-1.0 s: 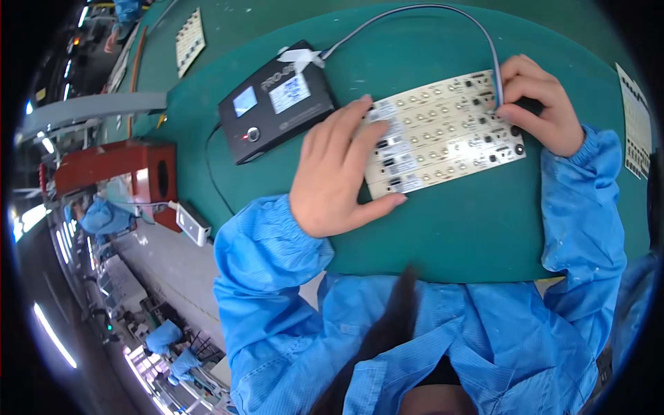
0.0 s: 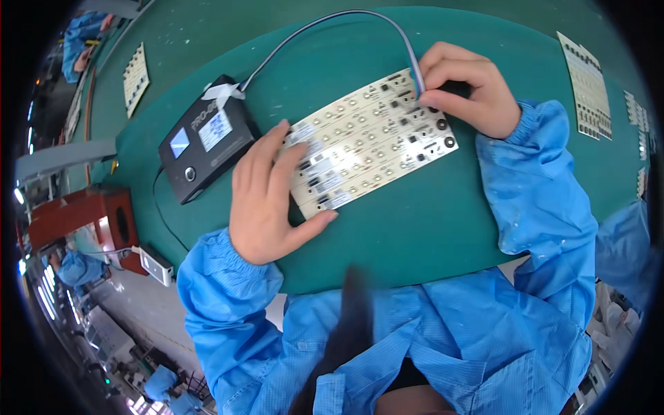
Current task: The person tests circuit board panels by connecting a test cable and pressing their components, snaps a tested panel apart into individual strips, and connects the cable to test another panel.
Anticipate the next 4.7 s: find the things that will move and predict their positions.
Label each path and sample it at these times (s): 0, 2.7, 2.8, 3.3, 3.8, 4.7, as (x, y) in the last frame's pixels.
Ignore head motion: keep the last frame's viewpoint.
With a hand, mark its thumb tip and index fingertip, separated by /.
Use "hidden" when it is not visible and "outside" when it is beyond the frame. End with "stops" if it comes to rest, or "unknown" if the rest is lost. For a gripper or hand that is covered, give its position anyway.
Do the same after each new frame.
ribbon test cable with white connector: (348, 11) (365, 9) (363, 11) (372, 16) (367, 23) (360, 28)
left hand: (327, 212)/(305, 145) (341, 212)/(320, 145) (332, 211)/(314, 145) (327, 202)/(309, 135) unknown
right hand: (430, 103)/(431, 99) (441, 111)/(450, 105) (441, 103)/(446, 102) (435, 116)/(442, 109) (434, 127)/(443, 118) (455, 143)/(464, 133)

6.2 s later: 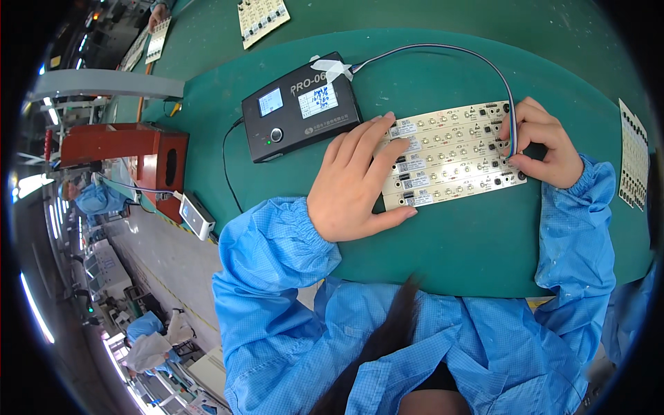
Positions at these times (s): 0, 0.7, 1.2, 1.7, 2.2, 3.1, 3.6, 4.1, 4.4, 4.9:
ribbon test cable with white connector: (459, 48) (456, 50) (456, 54) (454, 56) (467, 55) (453, 69) (459, 55) (459, 57) (462, 64) (462, 65)
right hand: (514, 164)/(524, 158) (506, 163)/(512, 155) (505, 166)/(513, 159) (504, 169)/(515, 163) (497, 155)/(506, 152) (518, 195)/(531, 186) (509, 166)/(521, 163) (502, 170)/(513, 165) (507, 179)/(521, 173) (516, 189)/(528, 182)

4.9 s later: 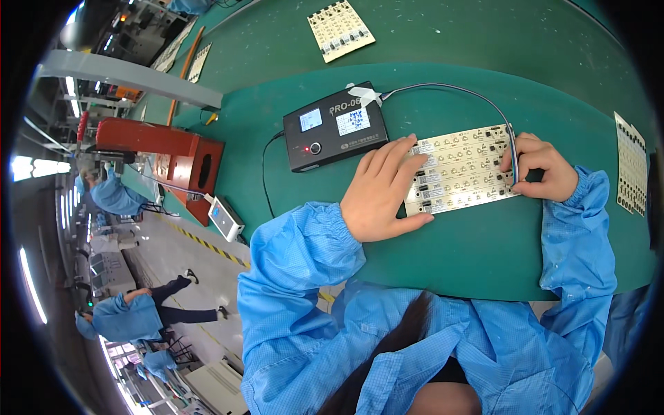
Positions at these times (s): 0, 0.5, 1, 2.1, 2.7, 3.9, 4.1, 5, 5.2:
ribbon test cable with white connector: (469, 91) (469, 91) (467, 84) (465, 89) (463, 78) (459, 89) (454, 88) (464, 88) (464, 88)
right hand: (516, 193)/(526, 186) (516, 190)/(526, 183) (504, 176)/(512, 172) (513, 191)/(524, 185) (510, 164)/(517, 164) (505, 184)/(512, 179) (501, 183)/(507, 179) (515, 192)/(526, 186) (515, 192)/(522, 186)

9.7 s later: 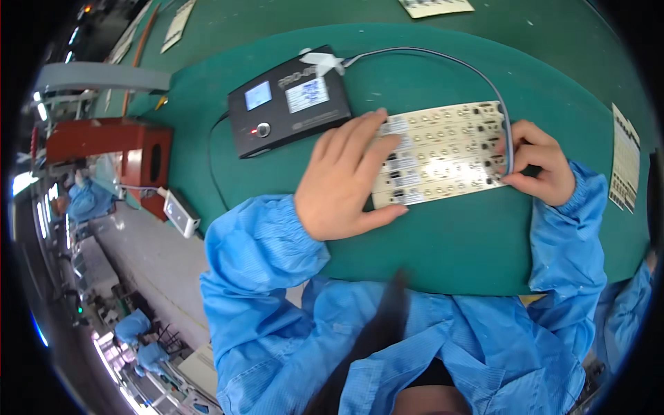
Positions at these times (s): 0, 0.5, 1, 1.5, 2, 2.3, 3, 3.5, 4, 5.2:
cream and green circuit board panel: (444, 155) (444, 155) (444, 155) (452, 166) (482, 216) (478, 231) (461, 243) (450, 244) (438, 185) (503, 54)
ribbon test cable with white connector: (452, 58) (447, 59) (453, 58) (463, 34) (449, 56) stops
left hand: (393, 203)/(395, 137) (393, 208)/(394, 143) (393, 203)/(395, 137) (377, 212)/(376, 136) (304, 216)/(392, 201) (305, 231)/(388, 202) (310, 241)/(388, 235) (357, 252)/(405, 225) (438, 158)/(441, 130) outside
right hand: (507, 184)/(517, 179) (506, 185)/(520, 180) (504, 180)/(515, 176) (524, 106)/(517, 105) (565, 214)/(537, 170) (560, 220)/(540, 190) (543, 195)/(513, 178) (525, 195)/(498, 179) (475, 163)/(466, 141) outside

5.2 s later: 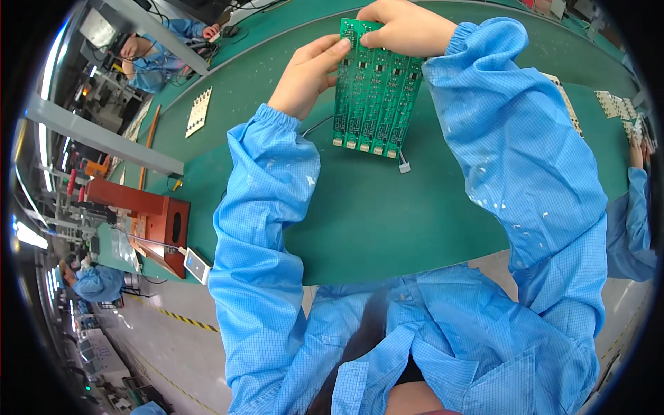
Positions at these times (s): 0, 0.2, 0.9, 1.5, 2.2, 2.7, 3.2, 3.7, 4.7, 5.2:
cream and green circuit board panel: (378, 88) (382, 87) (440, 70) (481, 79) (509, 77) (517, 59) (511, 55) (577, 73) (569, 102) (571, 93)
narrow circuit board strip: hidden hidden hidden hidden hidden (481, 45) (476, 43) (390, 31) (277, 129) (191, 144)
left hand: (349, 44)/(356, 42) (356, 46)/(362, 41) (416, 28)/(416, 23) (460, 30)/(456, 21) (474, 43)/(468, 35) (494, 42)/(491, 36) (483, 36)/(480, 32) (399, 29)/(400, 26) (277, 149)/(266, 136) (194, 157)/(192, 157)
right hand: (369, 35)/(364, 30) (364, 41)/(361, 37) (433, 34)/(430, 30) (478, 38)/(481, 39) (499, 19)/(498, 18) (509, 45)/(510, 24) (504, 31)/(518, 21) (575, 81)/(579, 66) (560, 92)/(561, 86) (442, 109)/(442, 97)

